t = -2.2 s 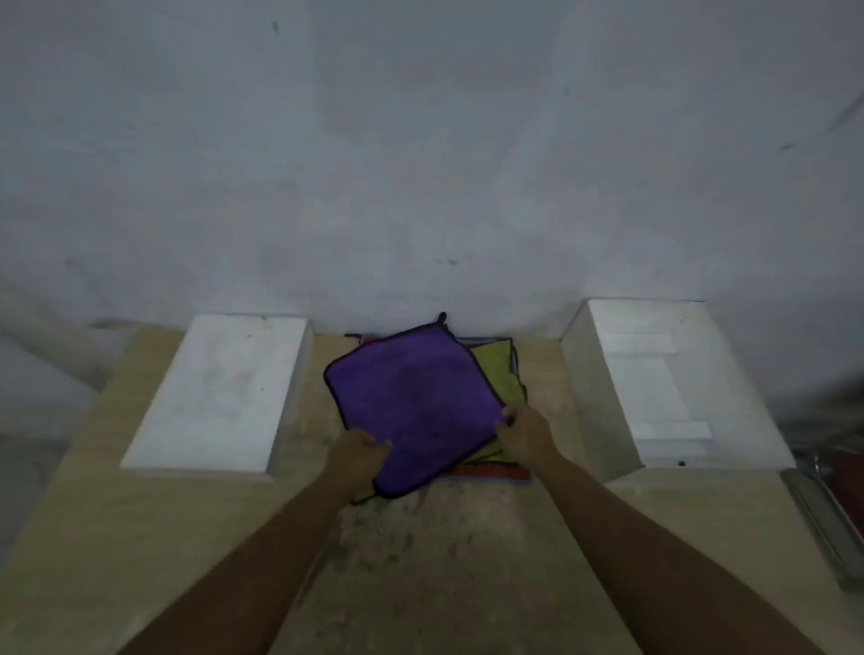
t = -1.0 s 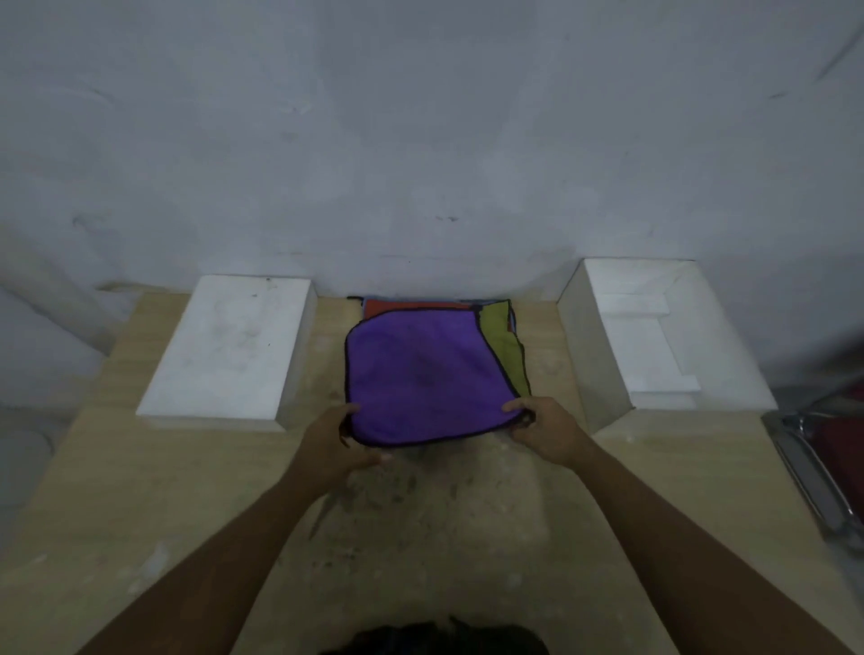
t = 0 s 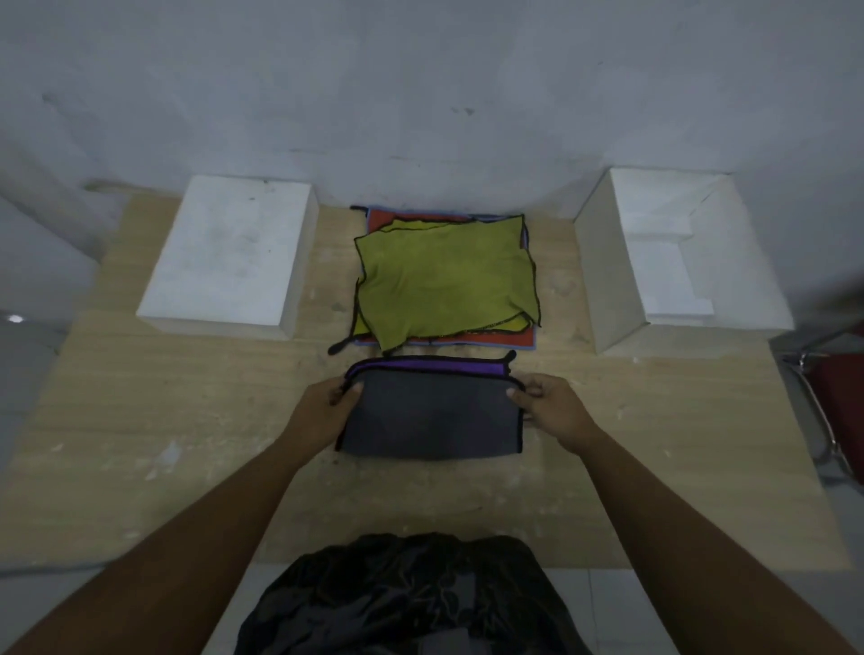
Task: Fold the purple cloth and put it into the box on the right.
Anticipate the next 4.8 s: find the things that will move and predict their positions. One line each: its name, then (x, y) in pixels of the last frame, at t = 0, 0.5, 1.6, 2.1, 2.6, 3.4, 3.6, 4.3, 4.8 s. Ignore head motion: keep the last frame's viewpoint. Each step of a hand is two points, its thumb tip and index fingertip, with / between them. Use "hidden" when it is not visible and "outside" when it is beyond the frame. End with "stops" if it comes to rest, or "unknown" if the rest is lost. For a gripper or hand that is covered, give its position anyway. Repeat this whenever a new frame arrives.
purple cloth with gray back: (432, 409) (428, 400) (425, 419) (425, 402) (423, 404) (415, 427) (401, 429) (396, 429) (382, 429)
left hand: (360, 380)/(361, 393) (352, 399)/(338, 404) (338, 422)/(345, 420) (353, 396)/(340, 404) (359, 402)/(343, 405) (350, 408)/(349, 428) (349, 412)/(351, 431) (345, 421)/(349, 429) (346, 430)/(343, 424)
right hand: (509, 391)/(508, 383) (503, 387)/(516, 371) (509, 439)/(500, 426) (502, 394)/(510, 412) (474, 394)/(500, 401) (467, 410)/(489, 400) (444, 417)/(460, 404) (436, 426)/(453, 423) (411, 421)/(439, 389)

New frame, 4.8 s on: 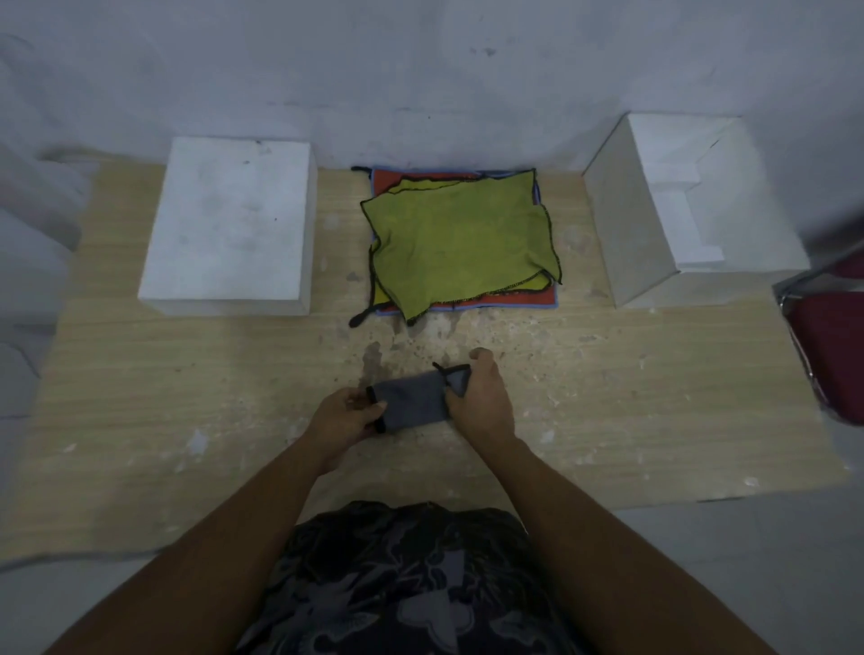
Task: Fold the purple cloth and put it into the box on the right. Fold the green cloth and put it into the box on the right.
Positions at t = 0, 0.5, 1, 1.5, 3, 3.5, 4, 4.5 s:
purple cloth with gray back: (420, 398) (413, 401) (430, 380) (532, 312) (629, 191) (639, 196) stops
left hand: (384, 402)/(378, 397) (390, 402)/(388, 399) (426, 380)/(421, 381) (515, 304)/(515, 299) (667, 203)/(671, 168) (627, 199)/(607, 194) (503, 248)/(494, 252) (436, 290)/(420, 296)
right hand: (448, 387)/(471, 354) (438, 396)/(454, 371) (431, 381)/(444, 368) (539, 325)/(546, 315) (633, 199)/(634, 199) (672, 174)/(668, 176) (597, 180)/(592, 189) (561, 262)/(559, 256)

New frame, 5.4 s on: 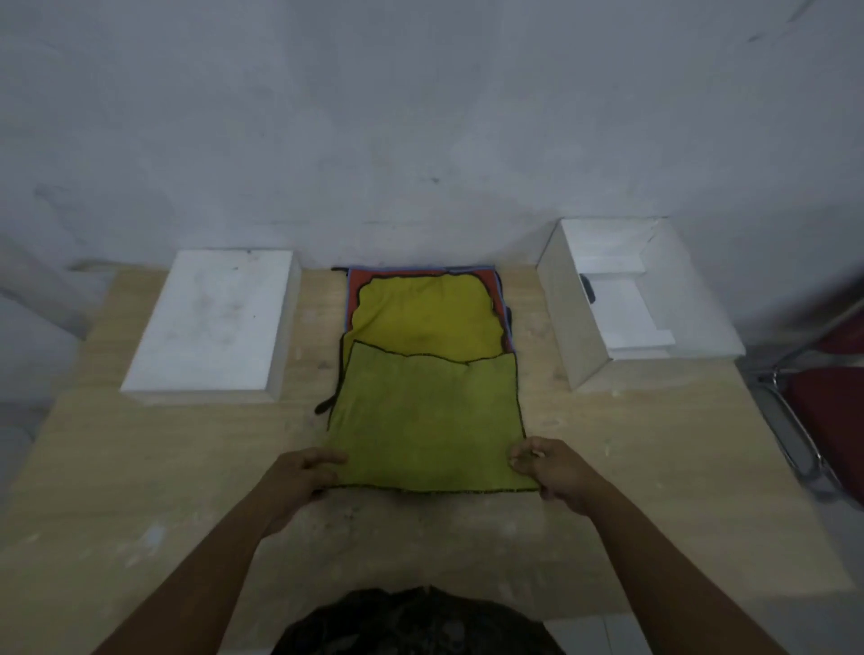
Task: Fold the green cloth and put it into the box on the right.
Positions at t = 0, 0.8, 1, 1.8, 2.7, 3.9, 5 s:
green cloth with gray back: (428, 420) (422, 460) (421, 458) (423, 454) (422, 483) (426, 458) (405, 465)
left hand: (341, 476)/(347, 464) (317, 468)/(322, 466) (328, 432)/(327, 441) (338, 460)/(322, 470) (338, 505)/(328, 490) (350, 453)/(332, 453) (334, 477)/(319, 462)
right hand: (514, 459)/(514, 464) (526, 507)/(514, 484) (515, 462)/(512, 464) (507, 461)/(528, 484) (532, 507)/(521, 492) (498, 455)/(511, 459) (467, 449)/(482, 428)

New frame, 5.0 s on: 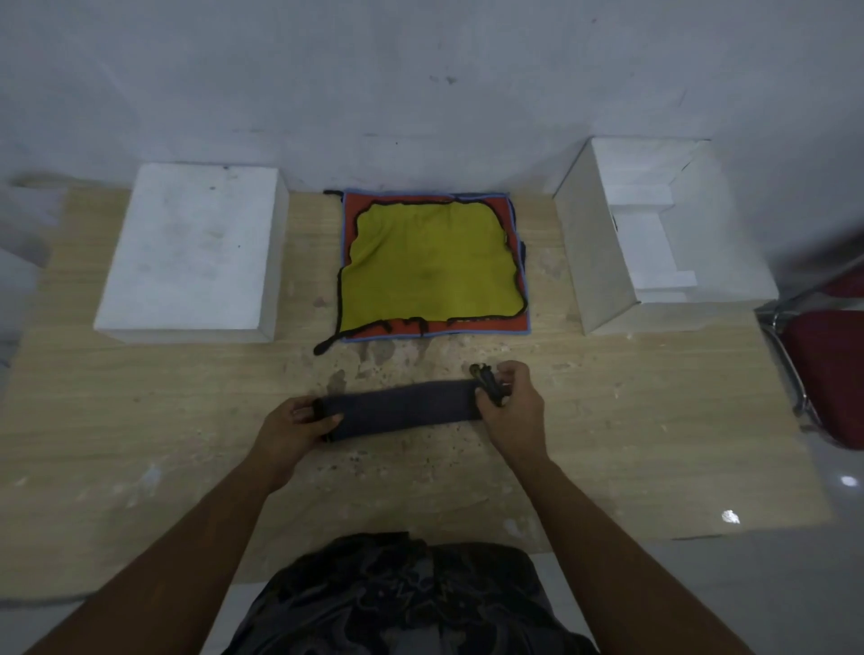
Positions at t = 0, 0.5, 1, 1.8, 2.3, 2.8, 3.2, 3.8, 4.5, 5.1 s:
green cloth with gray back: (412, 405) (404, 407) (387, 408) (379, 408) (368, 410) (384, 402) (473, 370) (646, 269) (664, 219) (620, 233)
left hand: (340, 418)/(322, 402) (332, 419)/(323, 406) (332, 417)/(323, 404) (335, 416)/(326, 397) (339, 413)/(328, 399) (365, 389)/(347, 382) (490, 373)/(446, 337) (675, 240)/(635, 268) (631, 193)/(607, 196) (626, 199)/(607, 191)
right hand: (480, 392)/(496, 371) (462, 398)/(493, 392) (432, 402)/(452, 371) (404, 401)/(425, 383) (361, 417)/(393, 391) (382, 410)/(410, 380) (471, 384)/(484, 351) (676, 255)/(679, 241) (679, 200)/(683, 199) (631, 213)/(632, 222)

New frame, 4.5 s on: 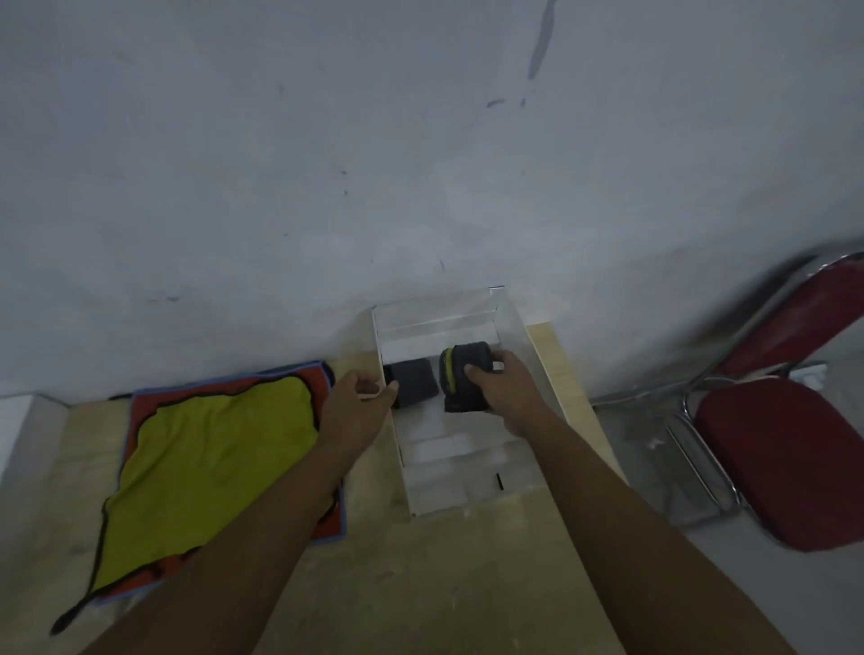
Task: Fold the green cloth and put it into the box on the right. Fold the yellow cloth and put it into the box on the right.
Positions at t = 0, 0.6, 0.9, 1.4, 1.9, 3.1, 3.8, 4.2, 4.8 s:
green cloth with gray back: (467, 377) (450, 382) (452, 383) (461, 379) stops
yellow cloth with gray back: (209, 475) (209, 475) (209, 475) (209, 475) (218, 469) (188, 544) outside outside (238, 636)
left hand: (395, 378)/(380, 377) (394, 381)/(384, 369) (386, 383)/(378, 375) (279, 457)/(277, 456) (107, 587)/(107, 598) (5, 646)/(0, 618) outside outside (82, 642)/(74, 643)
right hand: (466, 363)/(481, 354) (448, 365)/(459, 368) (453, 359)/(474, 361) (369, 367)/(367, 379) (297, 514)/(304, 504) (293, 550)/(259, 572) outside outside (338, 611)/(367, 586)

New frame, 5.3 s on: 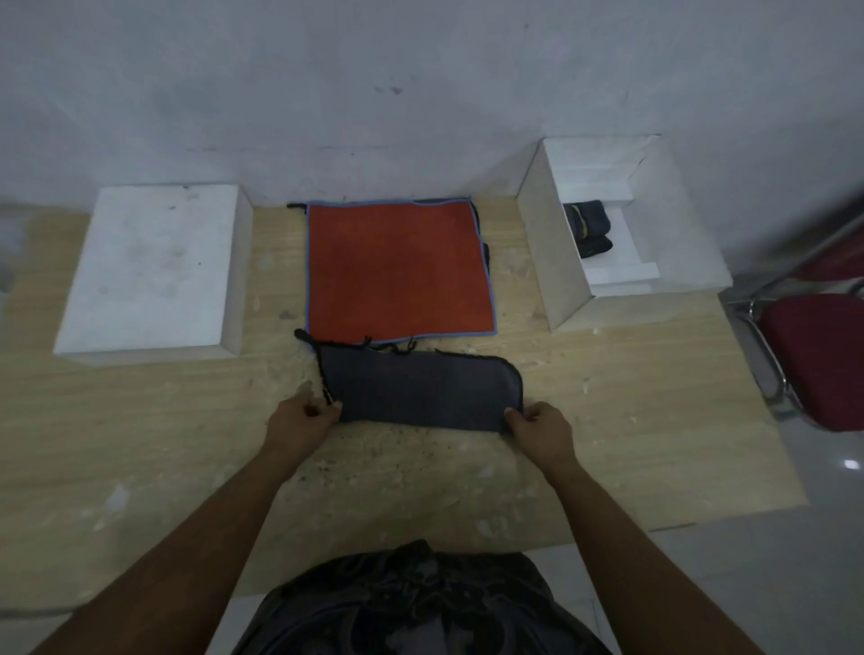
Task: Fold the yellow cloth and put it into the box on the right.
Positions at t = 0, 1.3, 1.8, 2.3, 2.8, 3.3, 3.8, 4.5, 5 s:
yellow cloth with gray back: (421, 388) (422, 417) (421, 413) (428, 407) (427, 408) (426, 410) (427, 416) (395, 422) (388, 422)
left hand: (340, 402)/(314, 405) (328, 446)/(322, 412) (328, 463)/(326, 440) (324, 402)/(322, 398) (334, 403)/(308, 416) (342, 416)/(332, 416) (334, 421)/(315, 400) (333, 430)/(329, 409) (329, 433)/(327, 410)
right hand: (509, 410)/(521, 428) (532, 431)/(528, 423) (544, 422)/(532, 411) (538, 399)/(534, 401) (511, 403)/(547, 401) (507, 412)/(522, 415) (524, 405)/(532, 407) (451, 416)/(458, 423) (452, 415)/(481, 391)

